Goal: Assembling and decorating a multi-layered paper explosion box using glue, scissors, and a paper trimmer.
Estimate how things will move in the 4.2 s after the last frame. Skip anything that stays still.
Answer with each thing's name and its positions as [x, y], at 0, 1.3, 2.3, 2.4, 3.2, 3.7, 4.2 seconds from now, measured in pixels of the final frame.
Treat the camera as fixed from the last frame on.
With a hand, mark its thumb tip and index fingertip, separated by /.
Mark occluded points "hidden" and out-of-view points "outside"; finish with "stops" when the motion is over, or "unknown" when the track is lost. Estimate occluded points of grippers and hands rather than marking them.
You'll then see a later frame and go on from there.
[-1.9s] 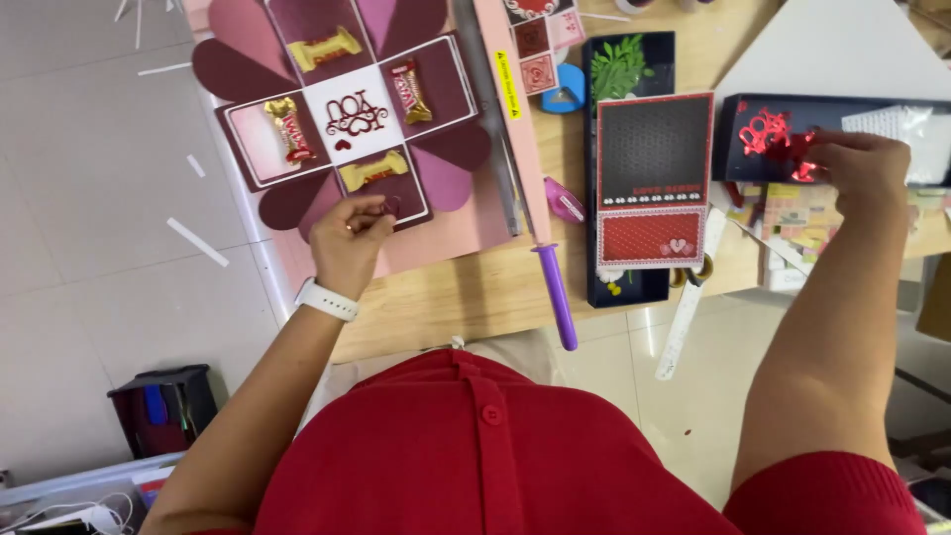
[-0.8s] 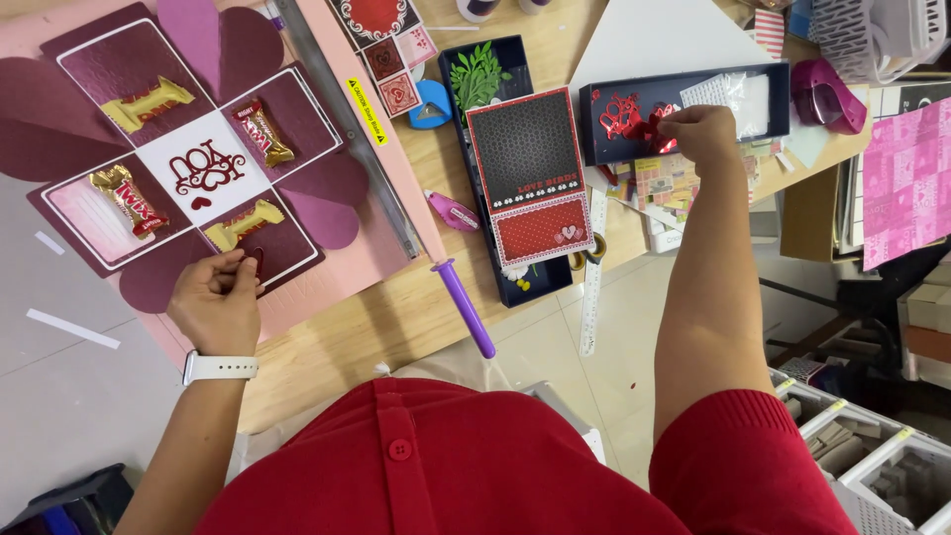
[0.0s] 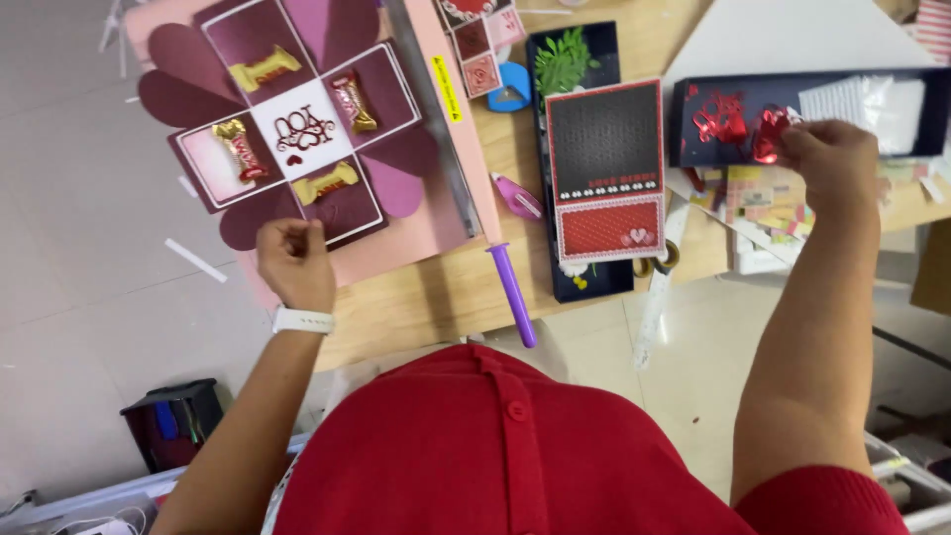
small solid red foil heart: hidden [816, 172] [766, 205] [750, 197] [330, 234] [325, 237] [326, 225]
left hand: [312, 222]/[307, 228] [743, 140]/[760, 125] [740, 155]/[768, 106] [700, 179]/[725, 148] [323, 241]/[324, 232] [336, 234]/[329, 220] [336, 232]/[321, 226]
right hand: [784, 136]/[786, 133] [816, 179]/[816, 176] [771, 218]/[779, 211] [758, 209]/[763, 206] [357, 218]/[348, 205] [353, 221]/[353, 208] [358, 208]/[361, 198]

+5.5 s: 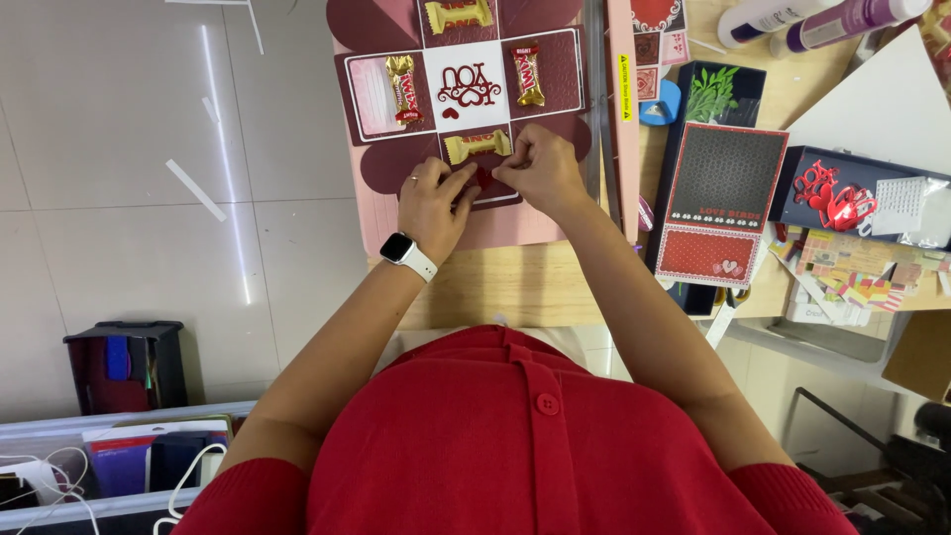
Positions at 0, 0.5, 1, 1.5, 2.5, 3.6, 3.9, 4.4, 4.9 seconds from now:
red foil outline heart: [473, 173] [473, 173] [473, 173] [473, 173] [481, 190] [557, 240] [563, 234] [533, 219] [530, 218]
small solid red foil heart: [484, 178] [484, 177] [487, 184] [511, 268] [525, 271] stops
white glue bottle with red cap: [764, 18] [764, 18] [764, 18] [764, 18] [764, 18] [764, 18] [764, 18] [764, 18] outside
left hand: [474, 186]/[473, 171] [473, 193]/[475, 185] [468, 210]/[479, 189] [471, 208]/[484, 192] [473, 216]/[481, 206] [557, 249]/[564, 231] [562, 240]/[569, 216] [537, 234]/[526, 203] [519, 226]/[523, 196]
right hand: [502, 172]/[515, 162] [502, 174]/[516, 162] [503, 177]/[516, 165] [520, 264]/[524, 261] [487, 180]/[490, 174] [549, 223]/[548, 218] [552, 218]/[549, 206] [768, 59]/[781, 13] outside

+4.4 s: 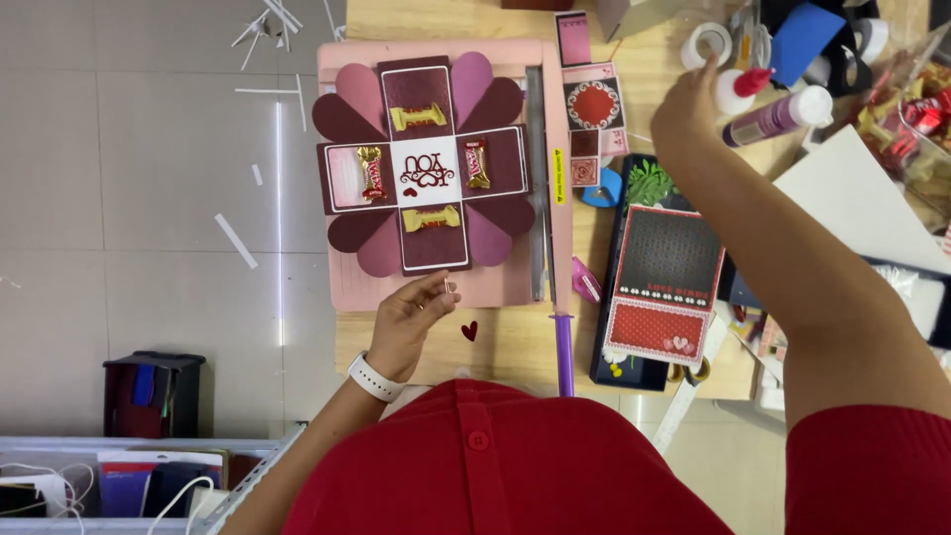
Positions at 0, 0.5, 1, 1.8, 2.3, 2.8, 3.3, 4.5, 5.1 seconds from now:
red foil outline heart: [447, 287] [436, 286] [440, 304] [428, 317] [432, 311] [429, 316] stops
white glue bottle with red cap: [737, 89] [712, 33] [602, 265] [604, 311] [723, 374] [588, 311] [564, 320] [576, 311] [585, 302]
left hand: [451, 300]/[448, 272] [427, 292]/[438, 266] [429, 306]/[449, 273] [418, 323]/[440, 288] stops
right hand: [685, 157]/[694, 120] [688, 69]/[739, 11] [611, 299]/[655, 240] [587, 356]/[673, 307] [690, 463]/[753, 381] [568, 351]/[631, 291] [534, 361]/[586, 302] [550, 339]/[606, 289] [563, 327]/[619, 280]

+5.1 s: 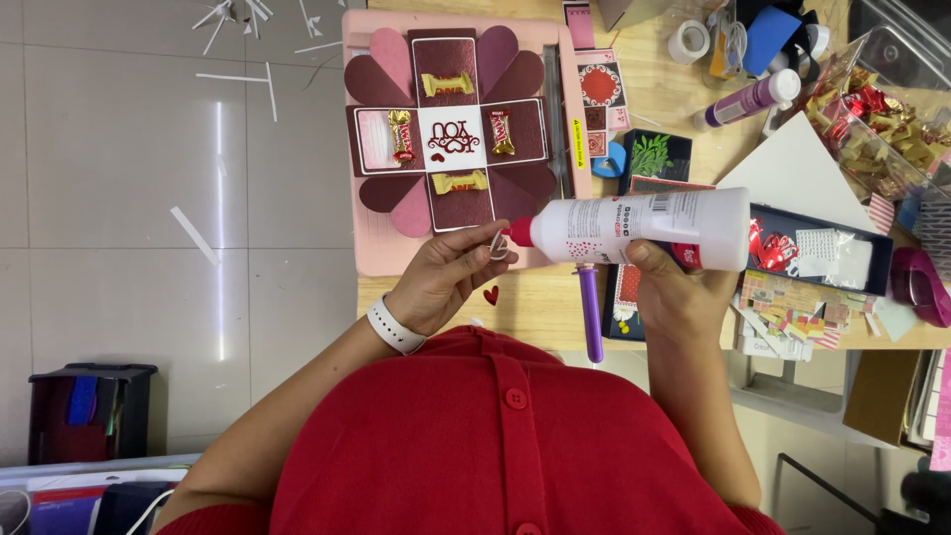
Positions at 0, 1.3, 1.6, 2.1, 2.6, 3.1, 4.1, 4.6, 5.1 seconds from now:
white glue bottle with red cap: [635, 230] [638, 248] [644, 250] [636, 253] [630, 255] [635, 260] [640, 258] [643, 256] [634, 258]
right hand: [627, 245]/[683, 194] [623, 267]/[674, 220] [630, 267]/[681, 220] [618, 268]/[669, 219] [619, 272]/[673, 220] [623, 276]/[677, 226] [613, 273]/[663, 227] [624, 271]/[677, 228] [609, 272]/[662, 227]

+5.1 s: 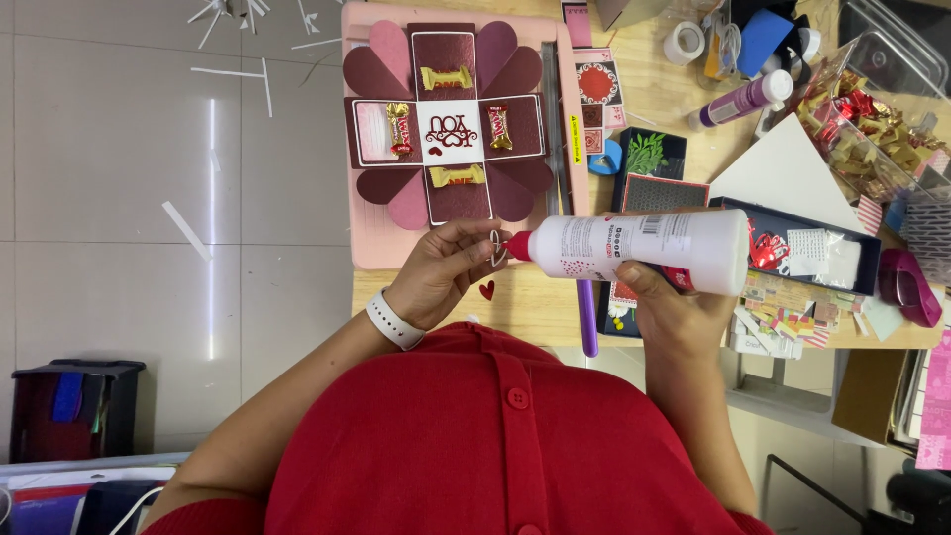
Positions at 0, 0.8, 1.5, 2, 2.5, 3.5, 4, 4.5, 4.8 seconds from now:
red foil outline heart: [496, 247] [499, 251] [494, 244] [496, 246] [485, 228] [533, 126] [527, 135] [501, 151] [499, 156]
white glue bottle with red cap: [633, 250] [627, 240] [628, 257] [621, 250] [623, 176] [679, 83] stops
left hand: [492, 244]/[500, 220] [493, 248]/[502, 224] [485, 240]/[493, 219] [488, 240]/[495, 220] [466, 225]/[473, 212] [515, 156]/[515, 117] [512, 137]/[537, 83] [478, 146]/[486, 141] [480, 150]/[480, 152]
right hand: [608, 264]/[661, 219] [605, 258]/[659, 210] [591, 277]/[640, 227] [603, 269]/[644, 229] [657, 143]/[643, 141] [689, 94]/[655, 102] [524, 128]/[526, 131] [521, 145]/[519, 144] [512, 156]/[514, 153]

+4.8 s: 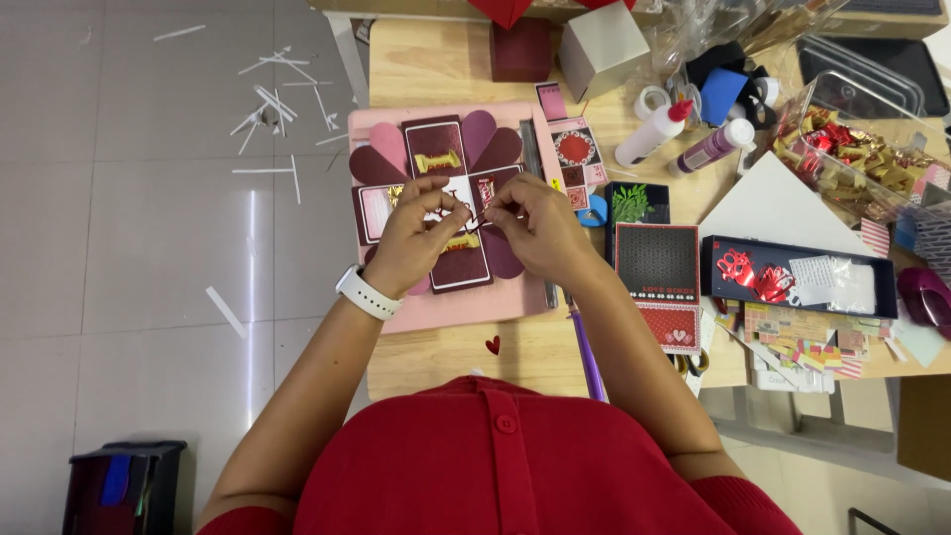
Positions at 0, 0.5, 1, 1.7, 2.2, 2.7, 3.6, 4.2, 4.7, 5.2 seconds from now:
red foil outline heart: [477, 217] [480, 260] [451, 268] stops
left hand: [465, 213]/[466, 214] [439, 275]/[434, 266] [429, 295]/[431, 282] [436, 286]/[436, 282] [449, 289]/[440, 289] [456, 298]/[439, 289] [423, 277]/[429, 273] [491, 350]/[487, 350] [511, 362]/[495, 369] [535, 351]/[533, 351]
right hand: [492, 215]/[493, 213] [490, 257]/[489, 253] [458, 254]/[460, 258] [455, 260]/[462, 262] [456, 263]/[463, 263] [456, 262]/[461, 259] [483, 307]/[484, 307] [508, 377]/[507, 377] [612, 372]/[614, 374] [795, 335]/[793, 340]

